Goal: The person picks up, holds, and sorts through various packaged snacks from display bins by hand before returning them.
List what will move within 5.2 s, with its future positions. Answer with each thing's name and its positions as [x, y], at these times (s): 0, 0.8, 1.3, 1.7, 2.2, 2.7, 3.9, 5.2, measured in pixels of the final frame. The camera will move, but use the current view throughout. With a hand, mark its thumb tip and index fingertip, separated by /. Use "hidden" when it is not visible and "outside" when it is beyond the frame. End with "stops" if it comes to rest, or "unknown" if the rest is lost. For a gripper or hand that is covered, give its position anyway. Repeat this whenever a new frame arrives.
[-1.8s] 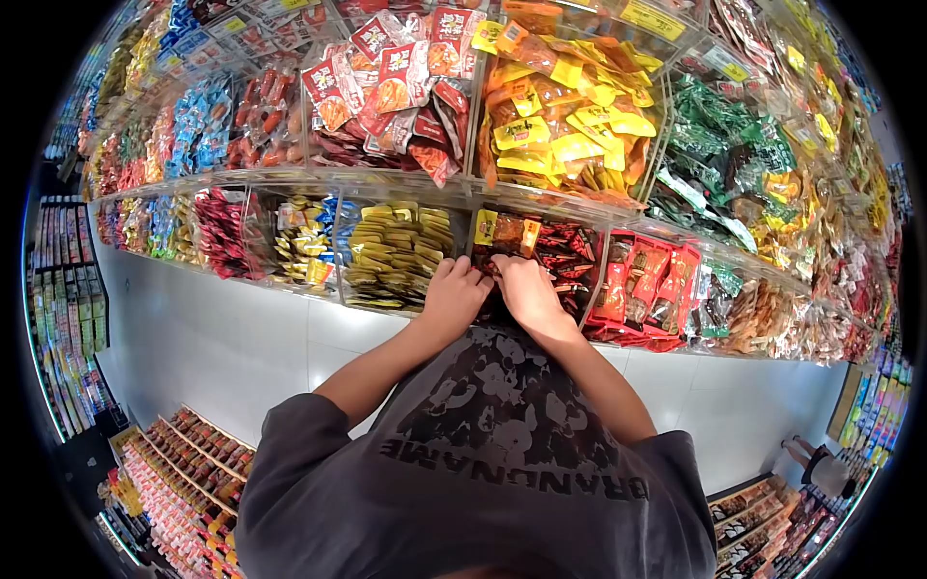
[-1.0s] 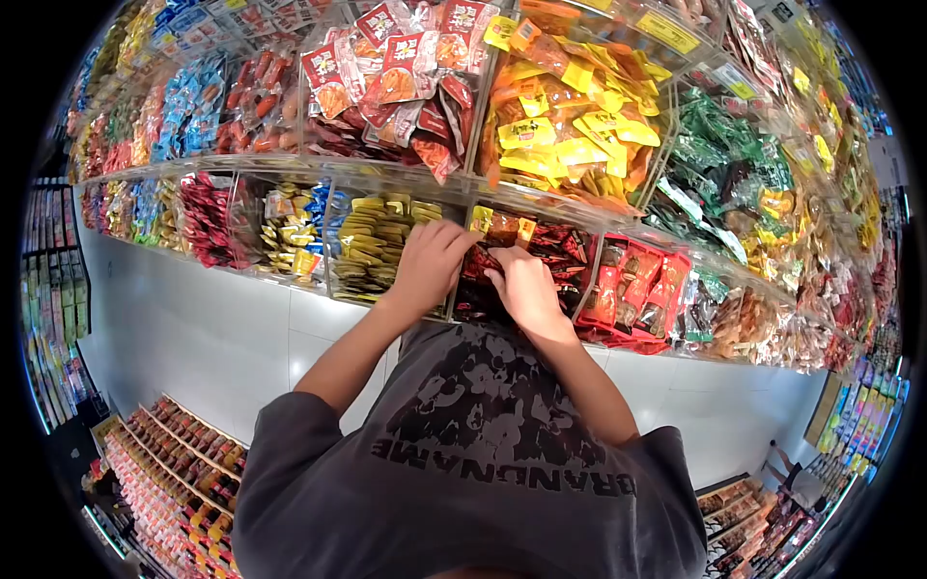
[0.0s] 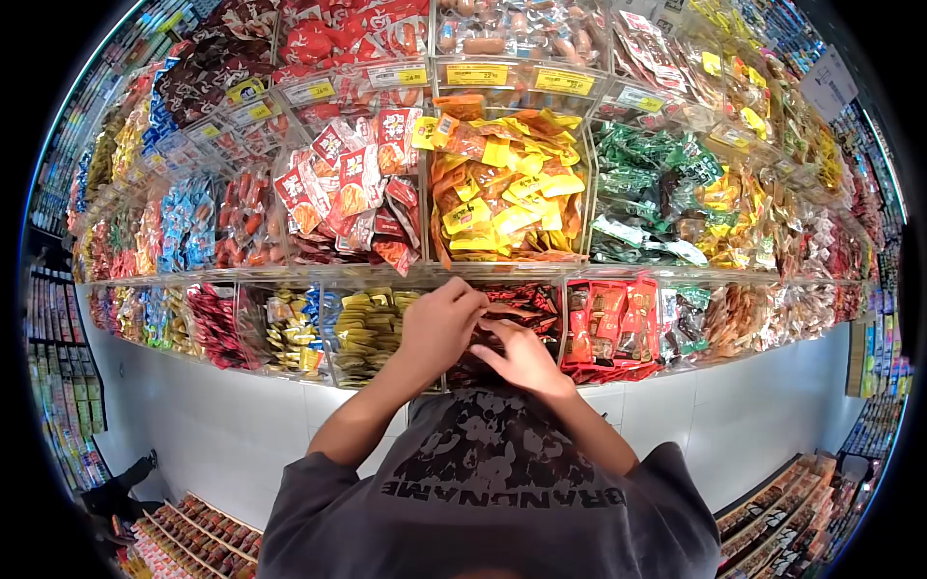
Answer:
orange snack packet with yellow ends: [476, 307] [469, 315] [479, 320] [500, 270] hidden hidden hidden [535, 246]
left hand: [476, 313]/[479, 304] [581, 518]/[604, 528] outside outside outside outside outside outside
right hand: [476, 348]/[482, 325] [500, 322]/[496, 288] [484, 327]/[479, 306] [520, 270]/[513, 250] [581, 237]/[564, 214] [572, 240]/[554, 221] [557, 236]/[536, 219] [561, 252]/[555, 233]

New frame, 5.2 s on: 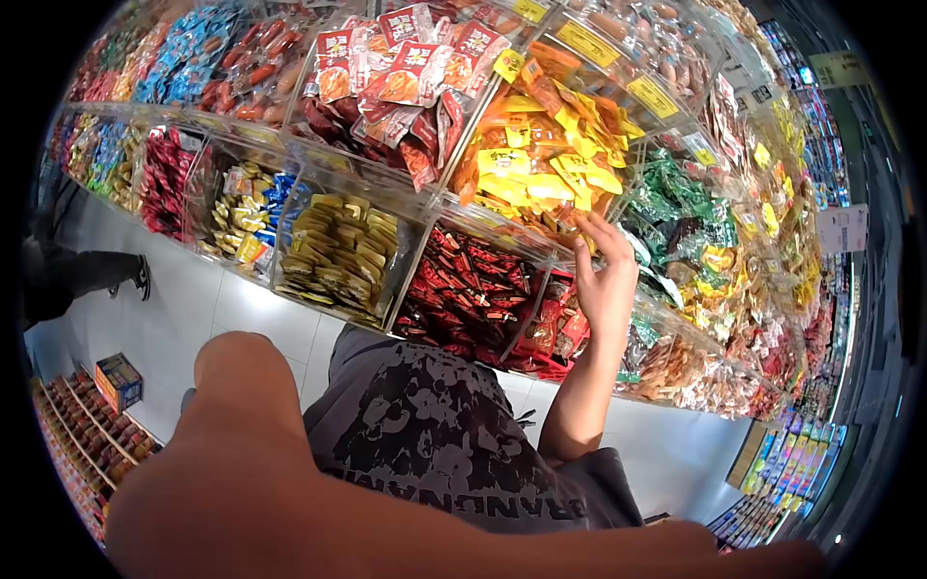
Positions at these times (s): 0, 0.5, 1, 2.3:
right hand: [583, 240]/[584, 220] [567, 241]/[562, 222] [556, 249]/[572, 219] [569, 262]/[570, 245]

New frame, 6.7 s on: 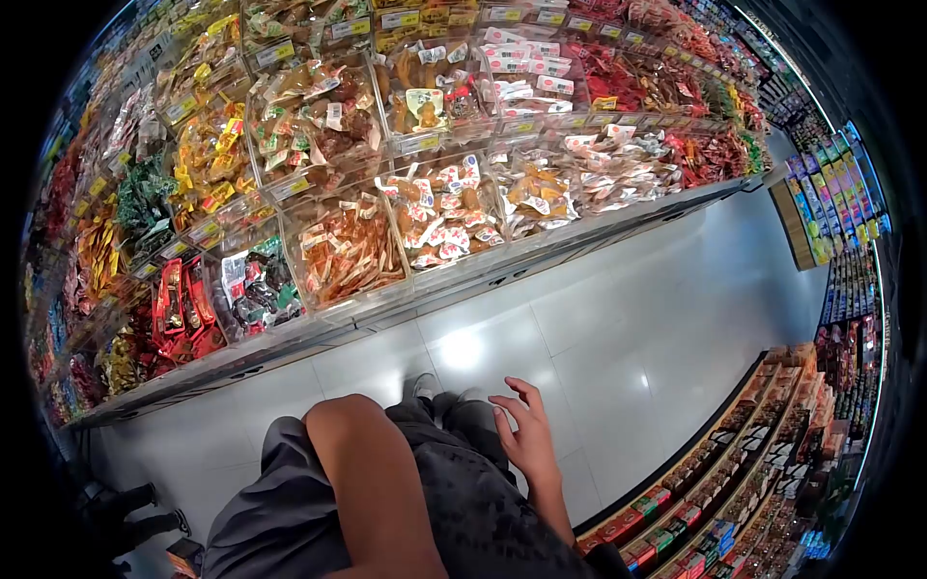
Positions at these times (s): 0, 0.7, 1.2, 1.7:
right hand: [498, 406]/[493, 395] [596, 288]/[588, 280] [569, 251]/[561, 243] [501, 197]/[492, 188]

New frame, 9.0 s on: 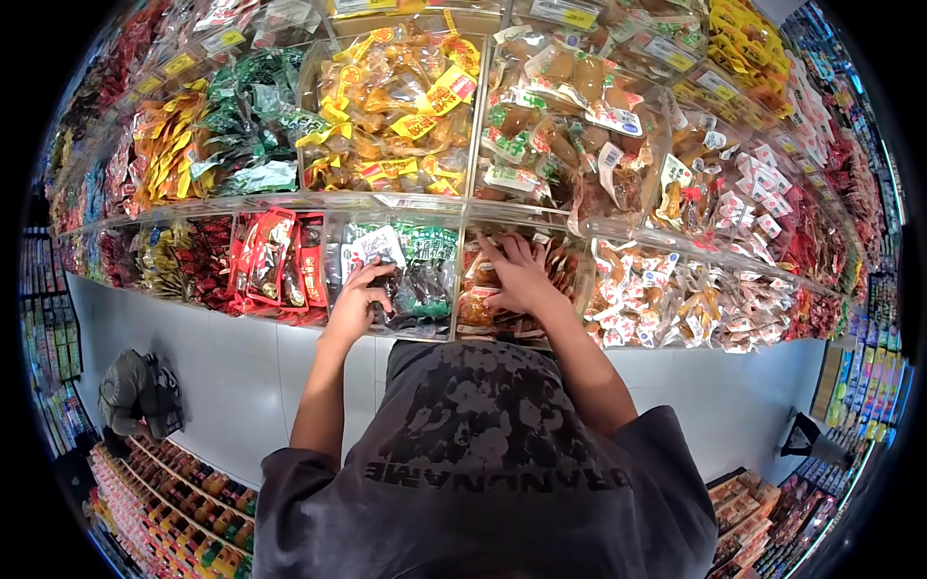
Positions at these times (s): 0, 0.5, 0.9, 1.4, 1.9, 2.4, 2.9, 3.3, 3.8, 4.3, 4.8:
cream packet with golden chicken snack: [674, 188] [674, 188] [674, 188] [674, 188] [674, 188] [672, 185] [680, 176] [688, 99] [419, 151] [453, 135] [727, 191]
left hand: [370, 307]/[387, 307] [426, 289]/[443, 291] [464, 310]/[480, 313] [474, 304]/[490, 310] [477, 304]/[498, 303] [526, 293]/[545, 293] [589, 338]/[610, 338] [652, 482]/[655, 464] [669, 488]/[641, 445] [679, 510]/[637, 486] [685, 532]/[636, 528]
right hand: [491, 301]/[481, 238] [491, 309]/[485, 251] [489, 309]/[491, 246] [490, 304]/[473, 244] [529, 288]/[526, 252] [656, 211]/[683, 206] [668, 198]/[701, 178] [665, 145]/[724, 116] [463, 189]/[446, 130] [474, 195]/[488, 131] [704, 210]/[743, 210]

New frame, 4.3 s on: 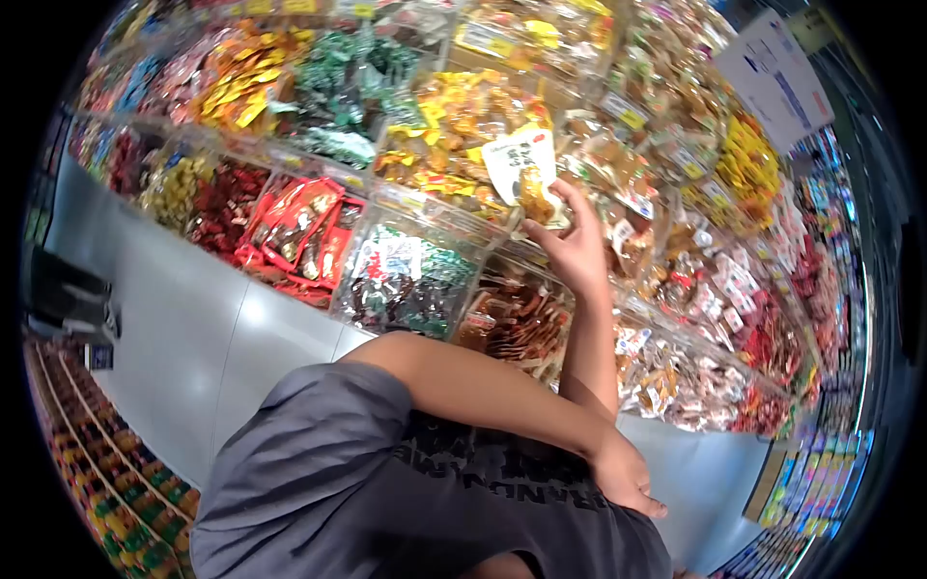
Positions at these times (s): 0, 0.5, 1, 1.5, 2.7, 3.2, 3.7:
cream packet with golden chicken snack: [524, 174] [706, 276] [663, 269] [662, 272] [675, 63] [585, 26] [580, 29]
left hand: [663, 508]/[614, 500] [668, 530]/[612, 540] [659, 520]/[615, 519] [644, 519]/[611, 492] [673, 421]/[669, 402] [667, 337]/[673, 314] [664, 347]/[668, 328]
right hand: [529, 224]/[552, 180] [684, 288]/[716, 293] [648, 288]/[677, 282] [646, 284]/[679, 280] [665, 91]/[687, 73] [573, 49]/[583, 28] [579, 54]/[597, 37]

